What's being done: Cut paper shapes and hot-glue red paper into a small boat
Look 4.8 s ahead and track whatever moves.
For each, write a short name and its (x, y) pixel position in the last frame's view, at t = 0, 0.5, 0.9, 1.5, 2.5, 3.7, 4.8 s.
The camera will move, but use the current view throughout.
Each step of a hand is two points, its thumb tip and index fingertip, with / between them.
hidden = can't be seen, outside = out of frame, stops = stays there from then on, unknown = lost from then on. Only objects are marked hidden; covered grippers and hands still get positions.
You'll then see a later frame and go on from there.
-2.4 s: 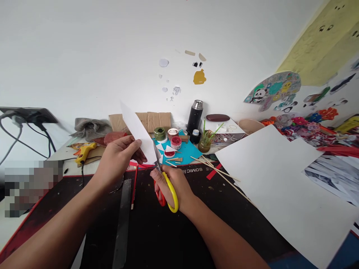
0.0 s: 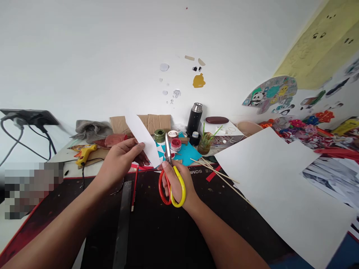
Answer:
scissors with red and yellow handles: (171, 167) (168, 171) (159, 180) (152, 188) stops
pointed red paper piece with white back: (143, 139) (152, 145) (118, 128) (122, 133) (135, 135) stops
left hand: (152, 144)/(148, 151) (156, 148)/(152, 153) (120, 127)/(121, 132) (124, 130)/(123, 137) (135, 135)/(135, 142) (136, 136)/(135, 143) (139, 136)/(137, 142)
right hand: (162, 159)/(161, 174) (155, 167)/(163, 176) (148, 172)/(145, 182) (139, 186)/(140, 193) (138, 190)/(143, 195) (138, 190)/(143, 195) (138, 189)/(146, 196)

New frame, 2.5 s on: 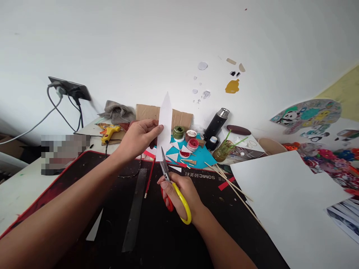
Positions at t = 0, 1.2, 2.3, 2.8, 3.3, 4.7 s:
right hand: (158, 181)/(158, 186) (159, 180)/(159, 186) (158, 179)/(161, 188) (158, 179)/(164, 190) (158, 179)/(166, 191) unknown

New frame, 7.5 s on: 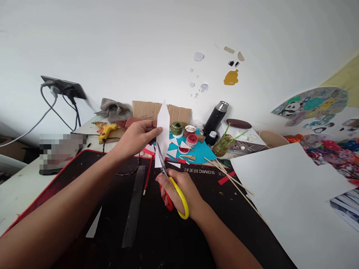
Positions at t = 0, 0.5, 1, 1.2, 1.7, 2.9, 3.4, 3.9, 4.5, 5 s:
scissors with red and yellow handles: (167, 177) (167, 177) (168, 177) (168, 177) (169, 177) (169, 177) (169, 177) (165, 180) (161, 184) (163, 178)
pointed red paper piece with white back: (163, 132) (164, 134) (163, 134) (163, 134) (163, 134) (163, 135) (164, 135) (164, 135) (157, 128) (149, 121)
white triangular paper offcut: hidden hidden hidden hidden hidden (160, 162) (159, 162) (158, 162) (144, 176) (144, 176)
left hand: (169, 129)/(159, 136) (170, 132)/(159, 138) (169, 132)/(159, 137) (169, 132)/(159, 137) (169, 133)/(158, 137) (170, 133)/(160, 137) (170, 134)/(160, 137) (170, 133)/(160, 137) (160, 124)/(155, 129) (152, 116)/(150, 116)
right hand: (154, 175)/(159, 184) (155, 174)/(163, 188) (155, 174)/(165, 188) (155, 174)/(167, 188) (156, 173)/(163, 187) (157, 174)/(170, 187) (157, 173)/(168, 188) unknown

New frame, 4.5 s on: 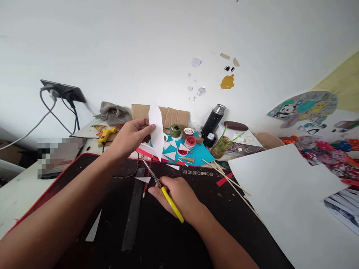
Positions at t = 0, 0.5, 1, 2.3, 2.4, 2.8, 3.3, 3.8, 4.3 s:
scissors with red and yellow handles: (160, 186) (162, 180) (190, 187) (207, 173) stops
pointed red paper piece with white back: (156, 132) (149, 125) (162, 121) (165, 154) (163, 151) (157, 141) (183, 149) (183, 150) (179, 151)
pointed red paper piece with white back: (146, 152) (146, 152) (146, 152) (146, 152) (146, 152) (146, 152) (146, 152) (155, 151) (142, 130)
left hand: (160, 128)/(154, 132) (152, 120)/(149, 120) (159, 131)/(156, 130) unknown
right hand: (150, 189)/(164, 195) (150, 188)/(159, 187) (193, 193)/(191, 185) (171, 160)/(174, 168) (171, 162)/(174, 170) (178, 159)/(176, 167) (185, 154)/(183, 166) (187, 154)/(184, 164) (182, 157)/(181, 167)

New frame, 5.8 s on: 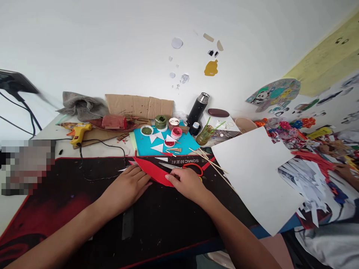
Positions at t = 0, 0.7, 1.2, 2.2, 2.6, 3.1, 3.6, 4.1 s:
pointed red paper piece with white back: (155, 172) (154, 172) (154, 173) (156, 177) (159, 185) (159, 181) (157, 178) (154, 178)
pointed red paper piece with white back: (133, 164) hidden hidden (155, 169) (154, 174) (150, 169) stops
left hand: (151, 181)/(153, 178) (134, 185)/(151, 180) (137, 184)/(154, 178) (145, 183)/(151, 180) (143, 184)/(153, 179) (140, 183)/(154, 176) (144, 177)/(150, 176) (144, 176)/(149, 173)
right hand: (167, 176)/(170, 183) (165, 175)/(170, 179) (165, 175)/(171, 178) (166, 173)/(166, 172) (166, 176)/(169, 178) (165, 176)/(168, 178) (168, 172)/(168, 174) (158, 185)/(162, 180)

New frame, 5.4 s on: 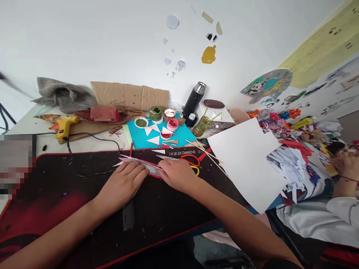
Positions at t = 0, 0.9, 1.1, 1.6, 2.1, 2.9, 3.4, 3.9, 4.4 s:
left hand: (144, 175)/(149, 174) (142, 176)/(151, 169) (143, 176)/(150, 172) (146, 175)/(151, 172) (147, 177)/(149, 175) (143, 176)/(147, 176) (141, 178)/(151, 173) (141, 176)/(149, 173) (153, 177)/(161, 172)
right hand: (157, 169)/(160, 168) (161, 170)/(156, 170) (159, 172)/(156, 170) (158, 179)/(161, 171) (167, 174)/(166, 172) (168, 174)/(167, 172) (170, 174)/(167, 171) (167, 171)/(167, 170) (169, 174)/(168, 171)

